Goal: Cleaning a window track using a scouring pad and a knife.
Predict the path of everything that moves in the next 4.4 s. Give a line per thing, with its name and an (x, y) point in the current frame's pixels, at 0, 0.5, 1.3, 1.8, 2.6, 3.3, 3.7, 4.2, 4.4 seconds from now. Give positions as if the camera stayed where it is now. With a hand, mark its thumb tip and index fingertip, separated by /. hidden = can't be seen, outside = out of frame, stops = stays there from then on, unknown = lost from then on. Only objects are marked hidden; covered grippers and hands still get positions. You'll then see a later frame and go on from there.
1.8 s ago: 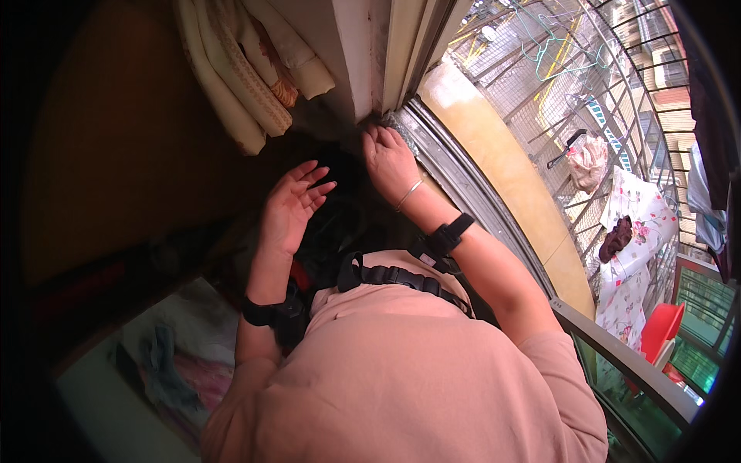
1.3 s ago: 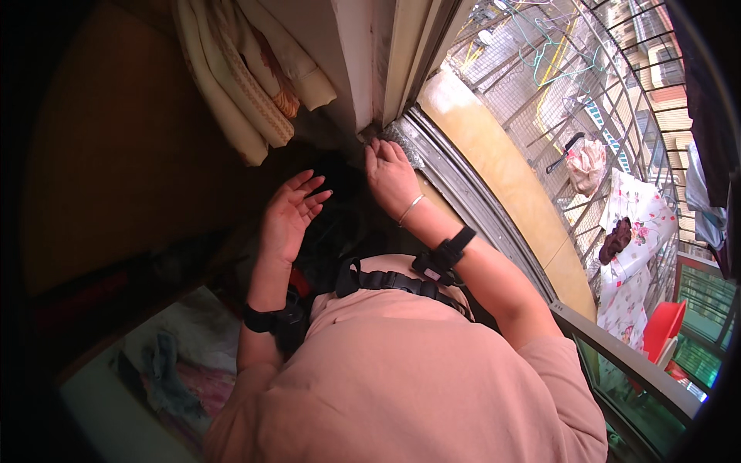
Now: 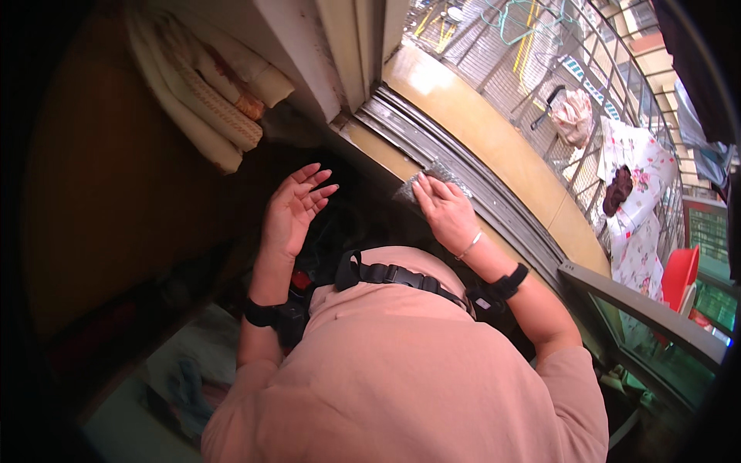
silver scouring pad: (433, 183) (525, 251) (528, 225) (472, 189) (394, 89) (480, 100) (532, 132) (536, 157) (536, 157)
black knife-like cleaning brush: (546, 108) (546, 108) (546, 108) (546, 108) (546, 108) (546, 108) (546, 108) (546, 108) (566, 86)
left hand: (304, 183)/(317, 164) (374, 165)/(386, 149) (374, 174)/(386, 156) (339, 178)/(349, 160) unknown
right hand: (429, 201)/(422, 179) (528, 266)/(528, 251) (541, 244)/(548, 229) (487, 198)/(490, 190) (398, 88)/(402, 82) (494, 104)/(488, 90) (546, 137)/(553, 137) (547, 98)/(553, 104) (565, 99)/(562, 100)

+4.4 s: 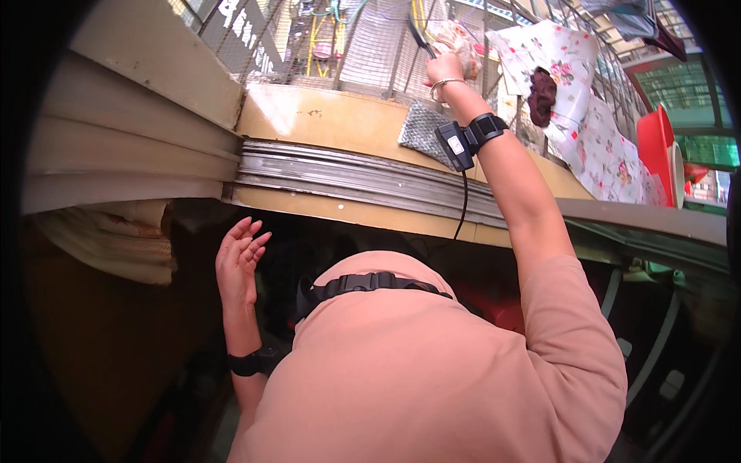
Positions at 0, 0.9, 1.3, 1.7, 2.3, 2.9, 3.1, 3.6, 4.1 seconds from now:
black knife-like cleaning brush: (425, 44) (536, 232) (542, 229) (538, 227) (508, 224) (388, 203) (340, 194) (341, 185) (285, 187)
left hand: (245, 234)/(249, 214) (295, 189)/(304, 172) (337, 244)/(340, 224) (346, 270)/(346, 249) (336, 256)/(337, 236) (279, 248)/(283, 229) (263, 243)/(265, 226) (248, 207)/(250, 223) (251, 206)/(248, 216)
right hand: (429, 59)/(428, 61) (549, 252)/(551, 243) (562, 240)/(562, 233) (561, 233)/(559, 232) (530, 231)/(531, 231) (418, 205)/(426, 205) (367, 194)/(377, 193) (368, 187)/(377, 190) (308, 184)/(323, 182)

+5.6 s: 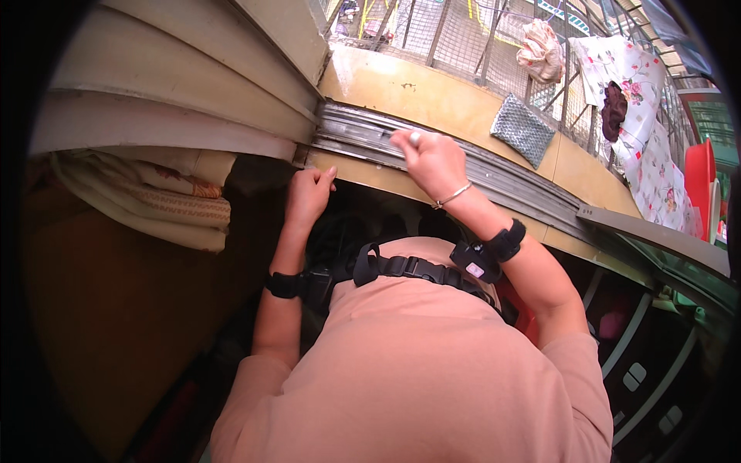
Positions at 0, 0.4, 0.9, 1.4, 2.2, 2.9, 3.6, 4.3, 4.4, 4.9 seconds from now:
black knife-like cleaning brush: (365, 130) (355, 141) (360, 138) (363, 115) (359, 125) (384, 107) (355, 115) (374, 119) (382, 121) (365, 121)
right hand: (401, 133)/(405, 129) (386, 146)/(393, 147) (395, 136)/(400, 133) (398, 128)/(401, 127) (390, 126)/(394, 130) (421, 114)/(420, 115) (391, 124)/(390, 121) (401, 123)/(407, 123) (408, 124)/(414, 123) (396, 134)/(399, 135)

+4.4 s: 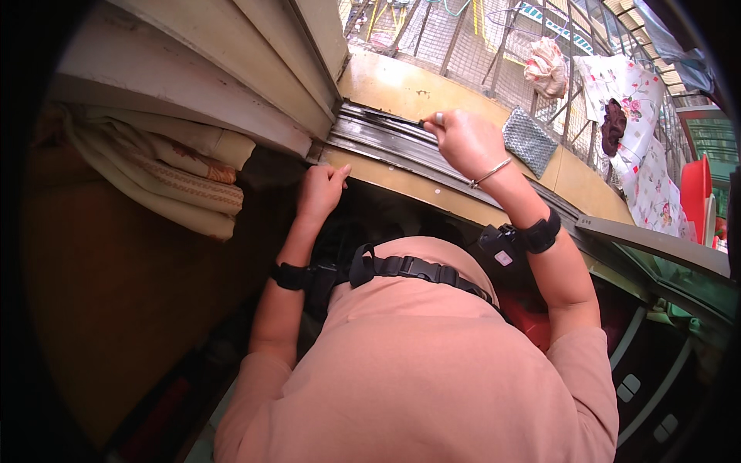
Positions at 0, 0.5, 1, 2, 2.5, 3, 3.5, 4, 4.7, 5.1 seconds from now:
black knife-like cleaning brush: (399, 119) (383, 118) (434, 133) (462, 128) (450, 141) (425, 137) (475, 145) (482, 158) (463, 141) (486, 167)
right hand: (424, 122)/(429, 123) (412, 131)/(415, 133) (469, 142)/(464, 138) (491, 153)/(486, 147) (484, 155)/(479, 150) (463, 151)/(458, 146) (512, 152)/(505, 145) (511, 166)/(506, 162) (501, 152)/(498, 145) (514, 174)/(508, 170)

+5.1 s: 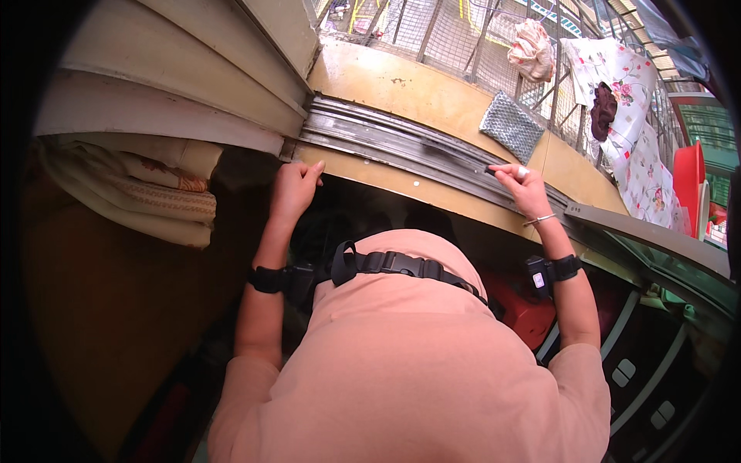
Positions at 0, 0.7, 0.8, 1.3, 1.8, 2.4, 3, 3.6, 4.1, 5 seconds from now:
black knife-like cleaning brush: (464, 161) (422, 150) (405, 136) (401, 110) (365, 133) (367, 125) (375, 90) (356, 112) (343, 162) (376, 131)
right hand: (494, 167)/(488, 163) (455, 162)/(450, 158) (446, 144)/(441, 139) (434, 136)/(431, 133) (396, 139)/(396, 136) (404, 131)/(402, 128) (407, 114)/(406, 108) (398, 128)/(391, 122) (389, 169)/(386, 164) (413, 143)/(410, 137)

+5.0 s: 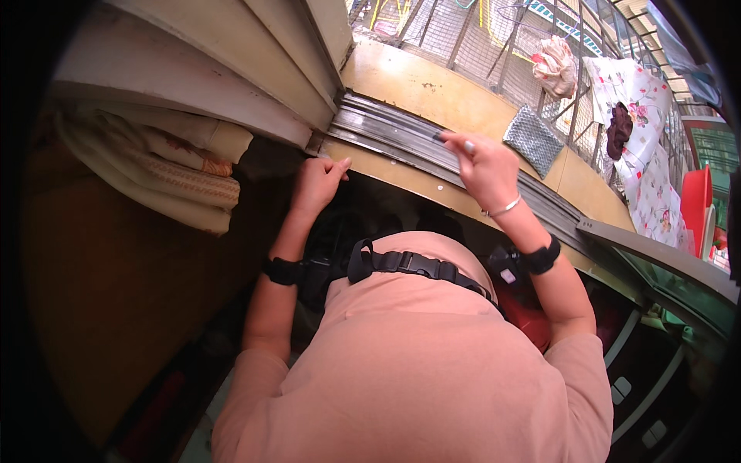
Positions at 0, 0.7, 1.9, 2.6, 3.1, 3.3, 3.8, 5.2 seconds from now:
black knife-like cleaning brush: (416, 127) (373, 128) (395, 134) (372, 108) (376, 107) (395, 111) (410, 117) (478, 149)
right hand: (450, 143)/(448, 137) (418, 145)/(404, 135) (435, 139)/(436, 138) (411, 127)/(408, 121) (411, 117)/(412, 114) (426, 124)/(429, 124) (436, 134)/(439, 130) (504, 164)/(501, 160)

